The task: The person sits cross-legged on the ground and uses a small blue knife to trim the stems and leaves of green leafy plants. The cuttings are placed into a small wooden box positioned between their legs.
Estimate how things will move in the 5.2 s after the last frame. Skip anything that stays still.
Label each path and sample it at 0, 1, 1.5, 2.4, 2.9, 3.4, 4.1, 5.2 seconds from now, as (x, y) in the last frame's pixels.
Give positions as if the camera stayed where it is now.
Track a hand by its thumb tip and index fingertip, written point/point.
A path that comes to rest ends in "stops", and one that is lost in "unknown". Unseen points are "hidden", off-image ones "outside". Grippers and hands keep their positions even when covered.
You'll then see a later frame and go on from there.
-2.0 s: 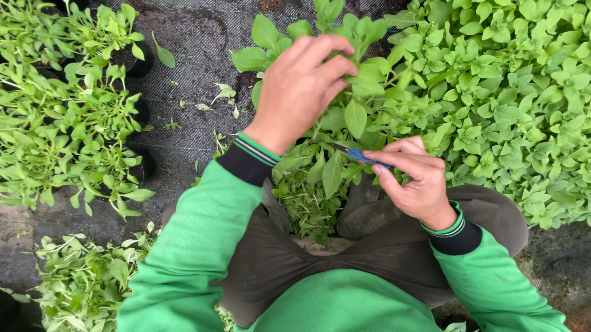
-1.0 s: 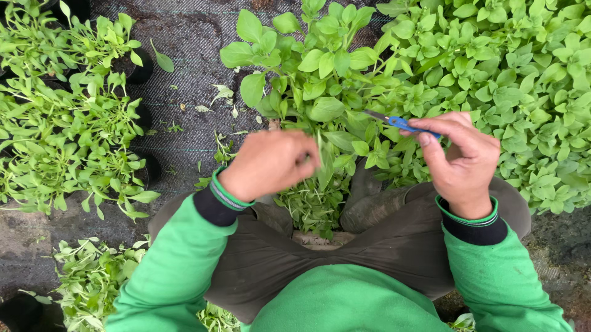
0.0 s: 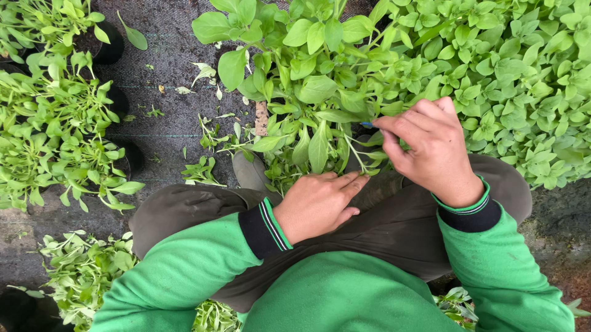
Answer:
small blue knife: (368, 124) (365, 138) (358, 139) (346, 128) (344, 133) (362, 125) (351, 113) (330, 129)
left hand: (355, 216)/(364, 177) (337, 173)/(341, 149) (317, 162)/(324, 144) (329, 181)/(333, 155) (327, 183)/(323, 150) (346, 226)/(334, 193) (309, 150)/(299, 146) (306, 161)/(293, 156)
right hand: (385, 131)/(379, 126) (380, 140)/(374, 133) (372, 146)/(367, 139) (361, 136)/(355, 126) (358, 140)/(353, 133) (377, 132)/(372, 126) (366, 126)/(358, 118) (352, 142)/(338, 132)

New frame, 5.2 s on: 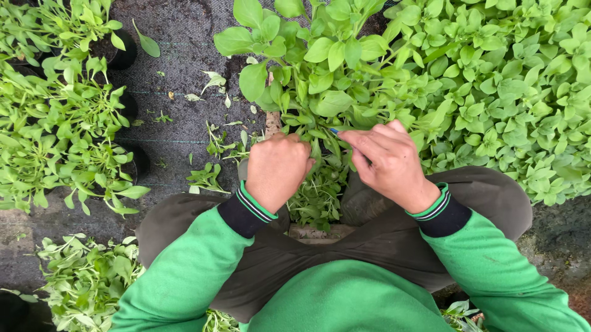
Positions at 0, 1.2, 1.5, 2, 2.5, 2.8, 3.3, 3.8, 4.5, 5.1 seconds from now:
small blue knife: (335, 132) (349, 141) (338, 138) (331, 135) (344, 141) (397, 116) (374, 129) (358, 131) (343, 131) (342, 131)
left hand: (310, 163)/(298, 158) (310, 127)/(311, 122) (307, 122)/(306, 120) (306, 124)/(307, 120) (318, 132)/(314, 128) (340, 154)/(338, 143) (329, 156)/(322, 148) (320, 129)/(314, 119) (315, 122)/(309, 117) (313, 123)/(308, 118)
right hand: (356, 144)/(343, 135) (362, 159)/(357, 143) (347, 161)/(341, 142) (338, 160)/(333, 141) (361, 164)/(355, 144) (417, 137)/(413, 120) (391, 147)/(386, 130) (372, 152)/(366, 134) (360, 156)/(353, 134) (357, 156)/(351, 134)

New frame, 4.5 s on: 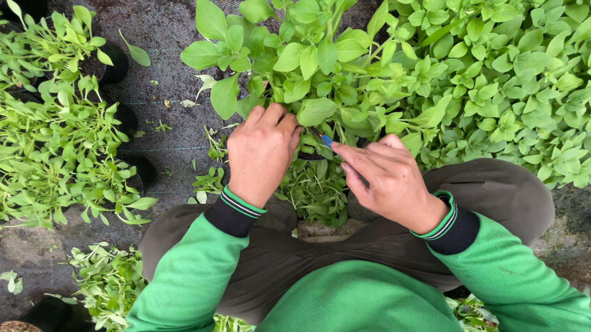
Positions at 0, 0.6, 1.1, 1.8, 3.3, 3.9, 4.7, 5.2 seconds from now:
small blue knife: (326, 140) (325, 140) (332, 139) (323, 143) (409, 119) (375, 139) (398, 50) (383, 115)
leafy potted plant: (303, 74) (303, 74) (303, 74) (303, 74) (303, 74) (301, 79) (285, 79) (287, 77)
left hand: (299, 132)/(291, 127) (298, 133)/(291, 128) (306, 165)/(288, 162) (291, 128)/(286, 130) (227, 127)/(216, 116) (242, 95)/(257, 85) (214, 89)/(224, 77) (308, 154)/(302, 147)
right hand: (347, 165)/(336, 144) (344, 165)/(333, 144) (347, 163)/(338, 144) (339, 166)/(330, 148) (440, 131)/(436, 122) (395, 145)/(375, 131) (400, 52)/(397, 41) (395, 122)/(400, 114)

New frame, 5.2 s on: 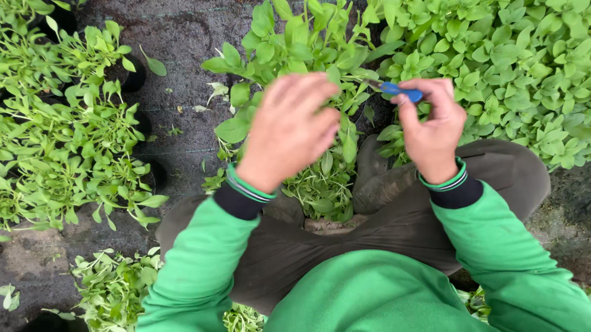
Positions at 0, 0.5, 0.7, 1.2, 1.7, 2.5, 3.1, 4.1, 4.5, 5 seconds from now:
small blue knife: (392, 89) (364, 110) (353, 112) (354, 106) (354, 106) (367, 108) (357, 109) (347, 114) (333, 113) (337, 113)
leafy green sprig: hidden (256, 113) (256, 113) (256, 113) (256, 113) (256, 113) (256, 113) (256, 113) (271, 119) (291, 127)
left hand: (329, 121)/(324, 114) (322, 111)/(311, 115) (326, 112)/(315, 116) (326, 106)/(318, 101) (321, 111)/(316, 110) (332, 106)/(327, 100) (331, 122)/(336, 111) (316, 188)/(313, 181) (307, 110)/(299, 91) (288, 111)/(284, 100)
right hand: (402, 95)/(406, 87) (374, 115)/(370, 105) (366, 120)/(359, 110) (365, 114)/(361, 105) (367, 115)/(364, 105) (377, 114)/(376, 103) (365, 118)/(363, 107) (360, 120)/(356, 111) (346, 121)/(340, 113) (350, 121)/(346, 112)

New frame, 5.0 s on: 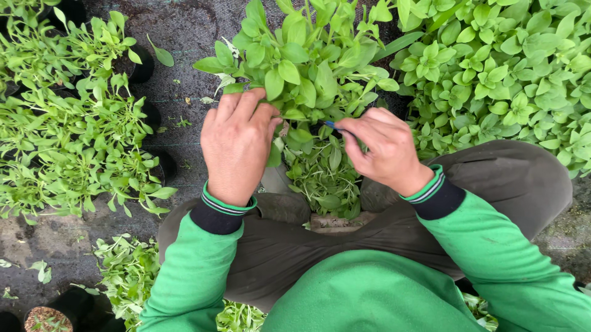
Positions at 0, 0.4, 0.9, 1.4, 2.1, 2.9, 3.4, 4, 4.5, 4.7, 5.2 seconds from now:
small blue knife: (331, 124) (351, 128) (353, 121) (328, 133) (311, 123) outside (389, 144) (356, 143) (336, 137) (333, 137) (329, 136)
leafy green sprig: (277, 146) (296, 144) hidden hidden hidden hidden hidden hidden hidden hidden hidden
left hand: (279, 124)/(273, 114) (279, 166)/(274, 156) (313, 148)/(306, 121) (256, 131)/(249, 120) (258, 148)/(257, 136) (293, 133)/(295, 113) (303, 139)/(310, 125) (296, 144)/(297, 135) (298, 149)/(293, 149) stops
right hand: (346, 133)/(340, 125) (366, 134)/(362, 124) (362, 127)/(361, 118) (337, 142)/(334, 133) (325, 133)/(319, 123) (453, 325)/outside (405, 149)/(409, 137) (377, 161)/(368, 144) (359, 155)/(346, 137) (356, 155)/(343, 139) (351, 160)/(338, 138)

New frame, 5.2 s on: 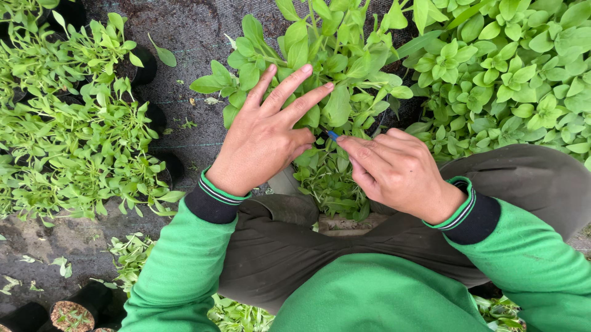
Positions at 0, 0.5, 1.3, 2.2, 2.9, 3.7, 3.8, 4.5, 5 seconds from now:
small blue knife: (332, 136) (339, 143) (341, 131) (330, 116) (412, 130) (396, 123) (395, 123) (336, 138) (342, 132)
left hand: (305, 148)/(297, 148) (317, 191)/(296, 176) (297, 106)/(321, 87) (292, 119)/(319, 90) (329, 122)/(317, 105) (316, 142)/(315, 138) (322, 146)/(318, 141) (286, 116)/(307, 93) (287, 109)/(294, 98)
right hand: (357, 160)/(341, 138) (363, 161)/(350, 146) (365, 152)/(352, 135) (352, 143)/(335, 121) (425, 120)/(417, 110) (418, 117)/(412, 109) (418, 118)/(411, 109) (350, 156)/(346, 135) (357, 152)/(352, 134)

